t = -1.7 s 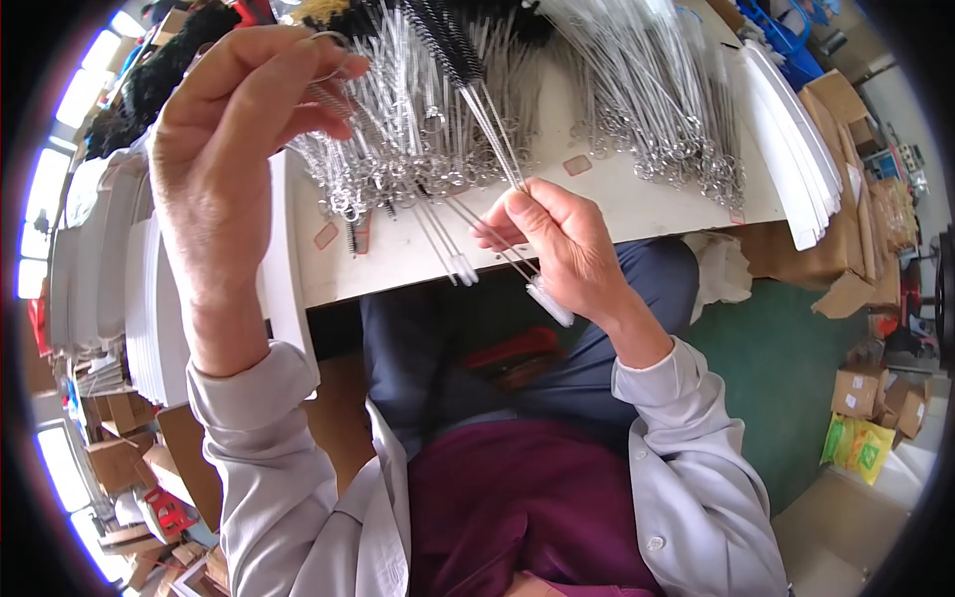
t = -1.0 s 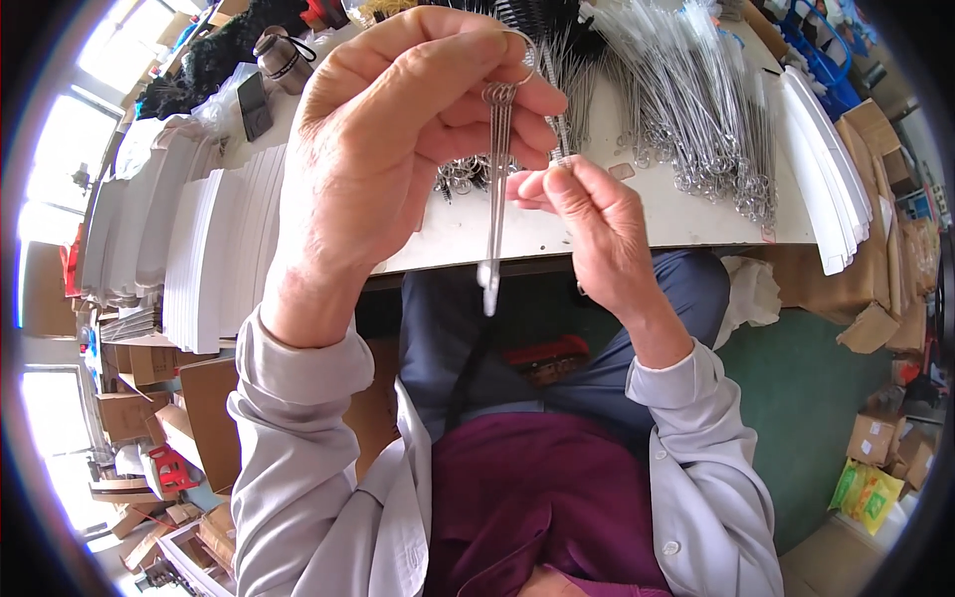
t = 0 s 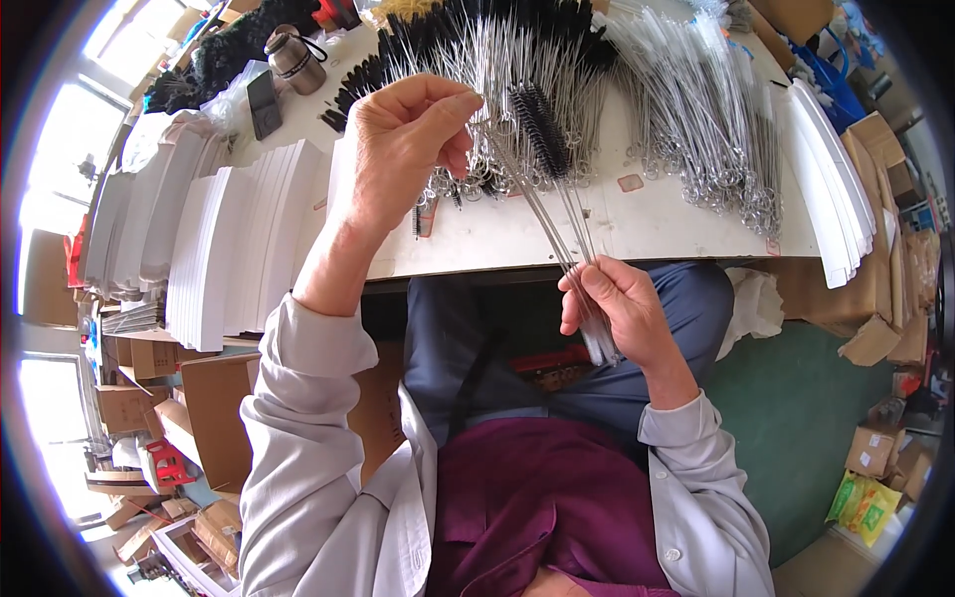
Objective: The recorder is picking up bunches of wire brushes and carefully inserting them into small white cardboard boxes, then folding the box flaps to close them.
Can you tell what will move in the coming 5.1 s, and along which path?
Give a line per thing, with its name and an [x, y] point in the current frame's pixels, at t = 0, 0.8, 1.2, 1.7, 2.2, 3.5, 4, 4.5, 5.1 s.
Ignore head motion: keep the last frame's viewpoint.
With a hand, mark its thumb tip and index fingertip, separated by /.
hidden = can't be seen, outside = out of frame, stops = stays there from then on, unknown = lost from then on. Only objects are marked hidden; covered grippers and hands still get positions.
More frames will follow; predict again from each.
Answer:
bunch of wire brushes: [560, 209] [550, 215] [550, 213] [556, 214] [552, 215] [515, 231] [482, 254] [496, 247] [459, 320]
long white cardboard box: [339, 176] [339, 176] [339, 176] [339, 176] [339, 176] [339, 176] [339, 176] [339, 246] [295, 236]
left hand: [468, 99]/[478, 107] [459, 99]/[474, 106] [460, 98]/[472, 106] [490, 126]/[496, 122] [485, 128]/[492, 126] [519, 224]/[512, 235] [505, 240]/[506, 269] [369, 299]/[328, 273] [327, 226]/[347, 206]
right hand: [588, 266]/[565, 289] [581, 273]/[560, 292] [583, 270]/[562, 292] [590, 266]/[565, 290] [586, 267]/[563, 290] [562, 286]/[545, 311] [528, 307]/[520, 289] [544, 299]/[538, 284] [529, 356]/[520, 347]

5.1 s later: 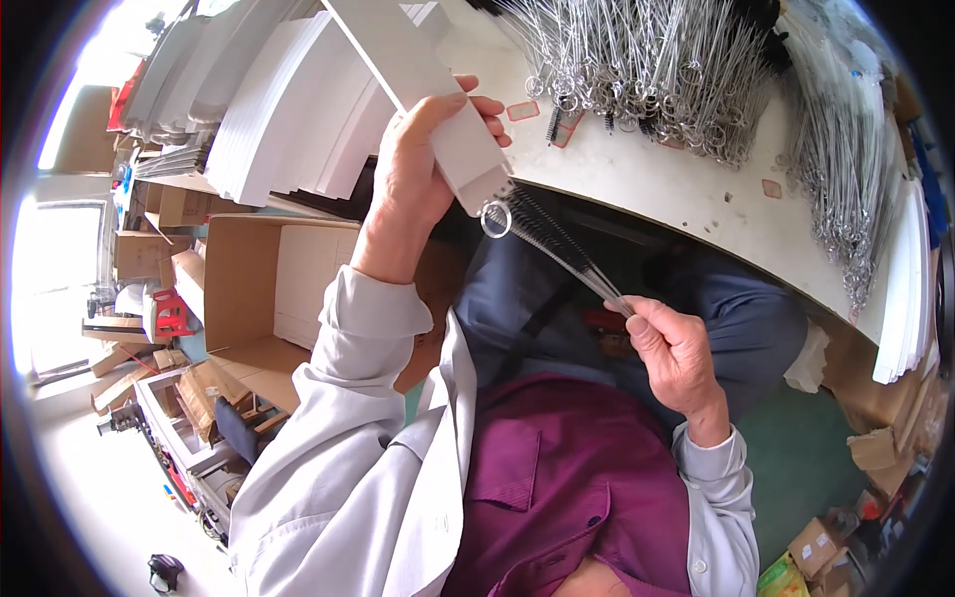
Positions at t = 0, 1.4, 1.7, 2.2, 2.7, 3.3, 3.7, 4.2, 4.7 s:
bunch of wire brushes: [564, 251] [585, 236] [585, 239] [620, 243] [648, 260] [659, 274] [666, 283] [660, 261] hidden
long white cardboard box: [418, 87] [445, 117] [440, 120] [497, 139] [547, 157] [584, 171] [612, 264] [656, 280] [654, 275]
left hand: [451, 93]/[476, 82] [480, 115]/[507, 122] [486, 126]/[511, 132] [538, 149]/[566, 158] [566, 169]/[597, 176] [638, 267]/[640, 277] [578, 302]/[611, 241] [591, 300]/[589, 261] [602, 308]/[584, 268]
right hand: [627, 318]/[617, 304] [649, 290]/[643, 263] [648, 291]/[640, 263] [605, 251]/[614, 219] [618, 258]/[643, 224] [655, 233]/[649, 232] [625, 276]/[630, 266] [656, 271]/[681, 243] [652, 271]/[657, 248]

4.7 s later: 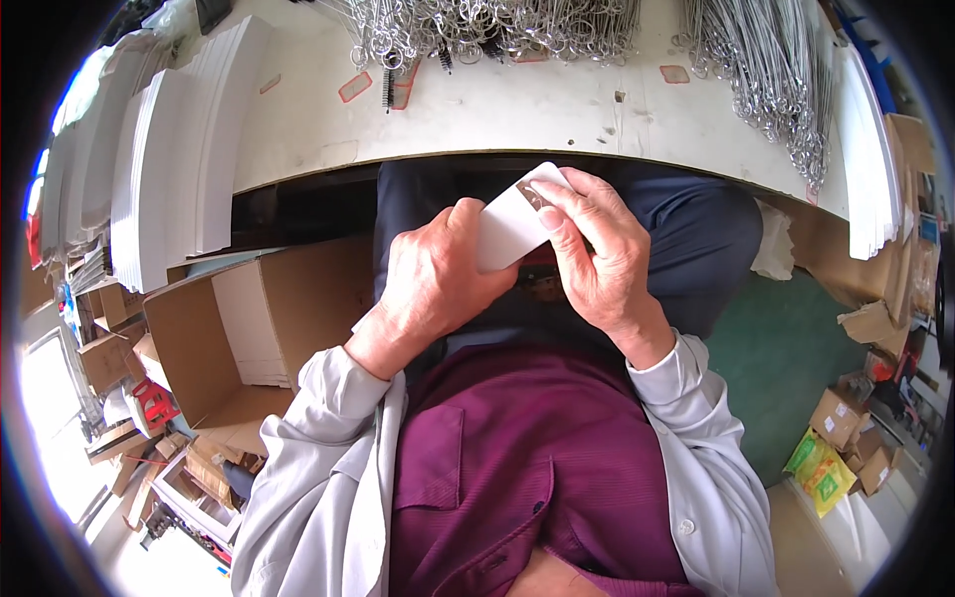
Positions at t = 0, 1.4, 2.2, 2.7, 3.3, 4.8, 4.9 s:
left hand: [514, 259]/[478, 225] [524, 264]/[488, 238] [517, 275]/[490, 247] [516, 277]/[490, 243] [515, 278]/[490, 246] [515, 266]/[487, 231] [508, 260]/[480, 218]
right hand: [547, 208]/[545, 180] [554, 210]/[543, 196] [550, 223]/[539, 213] [541, 219]/[534, 212] [540, 220]/[532, 214] [556, 205]/[547, 193] [564, 201]/[559, 179]

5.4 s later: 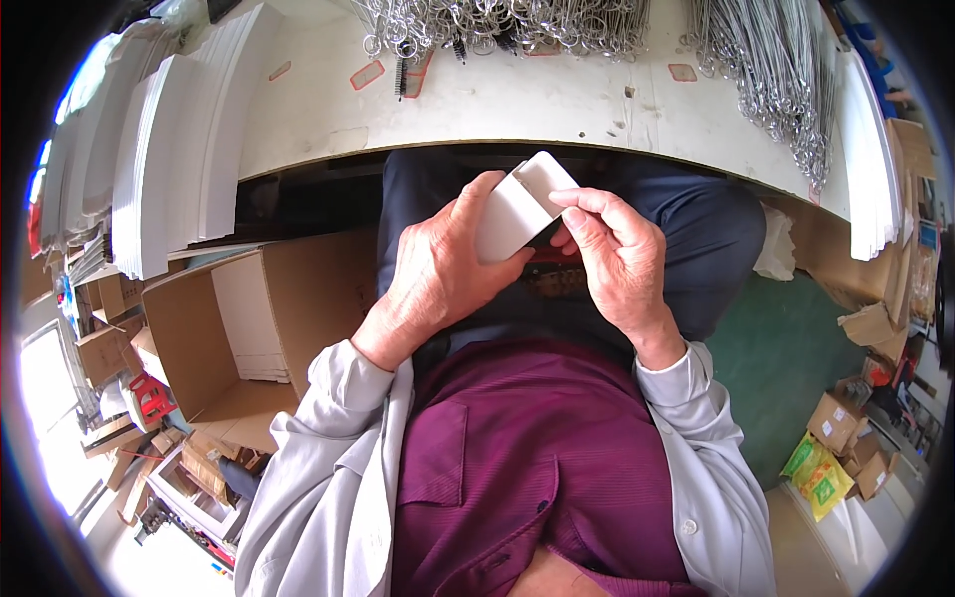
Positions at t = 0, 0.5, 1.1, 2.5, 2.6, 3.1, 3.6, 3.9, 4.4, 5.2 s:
long white cardboard box: [504, 221] [517, 219] [523, 231] [532, 242] [532, 242] [522, 243] [525, 243] stops
left hand: [520, 255]/[501, 172] [542, 241]/[526, 163] [536, 245]/[534, 196] [533, 254]/[539, 207] [532, 254]/[539, 207] [537, 254]/[522, 200] [539, 258]/[527, 193] [536, 259]/[538, 199] [536, 260]/[545, 202] [538, 260]/[529, 199]
right hand: [566, 212]/[554, 198] [571, 201]/[564, 179] [550, 211]/[553, 198] [546, 211]/[546, 219] [544, 213]/[545, 220] [529, 222]/[541, 223] [530, 226]/[545, 224] [532, 221]/[547, 223] [535, 216]/[547, 225] [542, 216]/[544, 225]

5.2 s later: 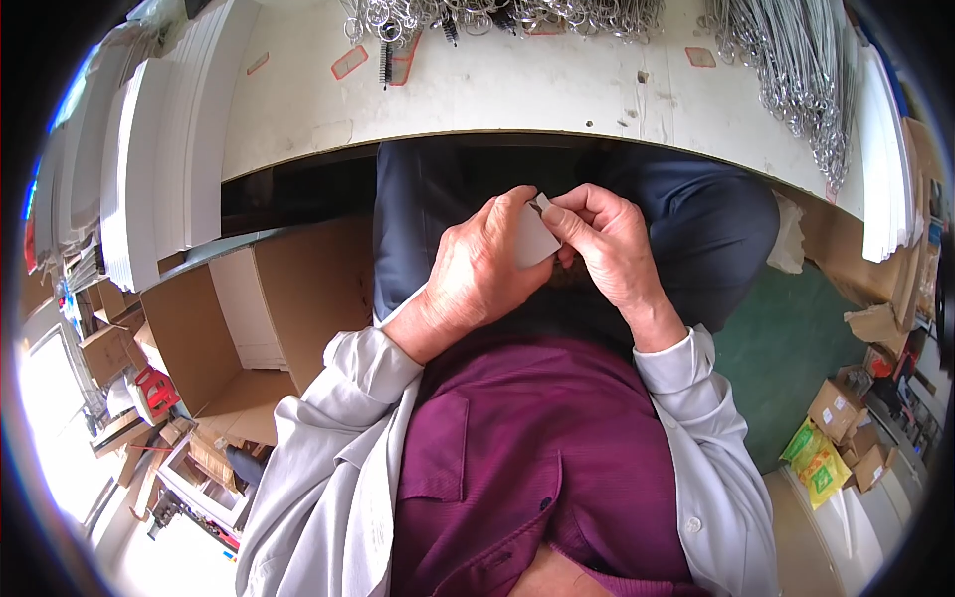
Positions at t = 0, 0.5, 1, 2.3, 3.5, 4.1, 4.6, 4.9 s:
long white cardboard box: [533, 239] [534, 241] [534, 245] [521, 235] [500, 235] [436, 244] [307, 192] [202, 166]
left hand: [541, 253]/[531, 189] [544, 254]/[529, 197] [544, 258]/[530, 199] [538, 251]/[519, 193] [520, 268]/[493, 199] [431, 266]/[432, 247] [307, 202]/[309, 186] [210, 186]/[192, 181]
right hand: [545, 208]/[547, 217] [545, 210]/[546, 220] [552, 210]/[552, 224] [528, 250]/[530, 207] [533, 227]/[523, 194] [562, 120]/[546, 99] [604, 94]/[592, 79] [606, 72]/[600, 64]

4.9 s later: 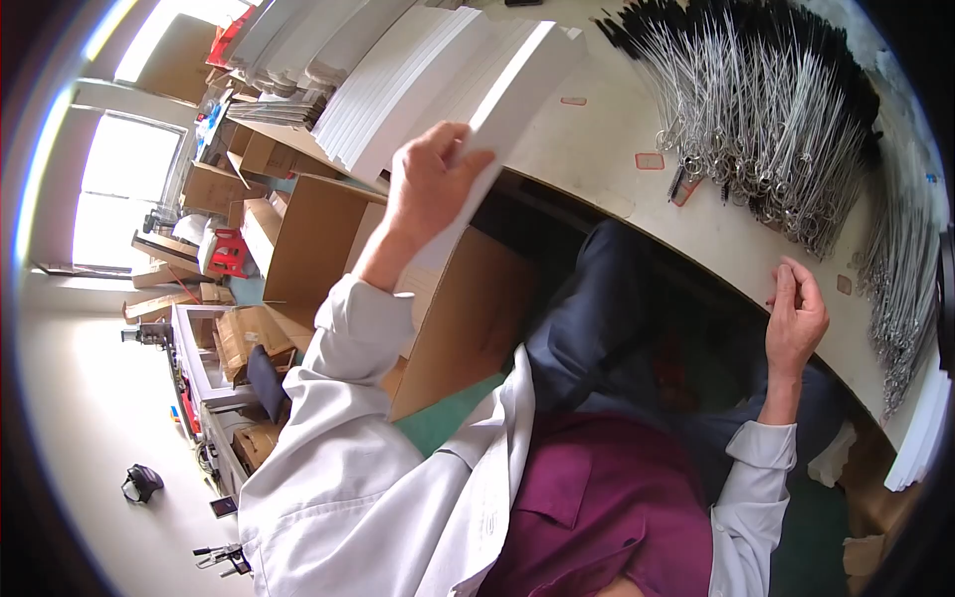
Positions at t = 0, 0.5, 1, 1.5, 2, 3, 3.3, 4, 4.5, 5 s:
long white cardboard box: [489, 137] [449, 71] hidden hidden hidden hidden hidden hidden hidden hidden
flat white cardboard box: hidden hidden hidden hidden hidden [796, 266] [717, 283] [701, 297] [691, 309] [691, 317]
left hand: [488, 157]/[470, 139] [439, 95]/[425, 82] [549, 118]/[547, 105] [548, 102]/[547, 94] [550, 109]/[548, 101] [723, 340]/[762, 307] [728, 354]/[782, 308] [702, 328]/[741, 281] [699, 334]/[739, 291] [698, 342]/[734, 301]
right hand: [782, 267]/[780, 258] [779, 268]/[780, 262] [793, 292]/[794, 286] [890, 448]/[911, 446] [887, 452]/[912, 445] [808, 382]/[859, 337] [764, 371]/[793, 324] [761, 363]/[793, 338] [749, 364]/[793, 340] [739, 366]/[782, 345]

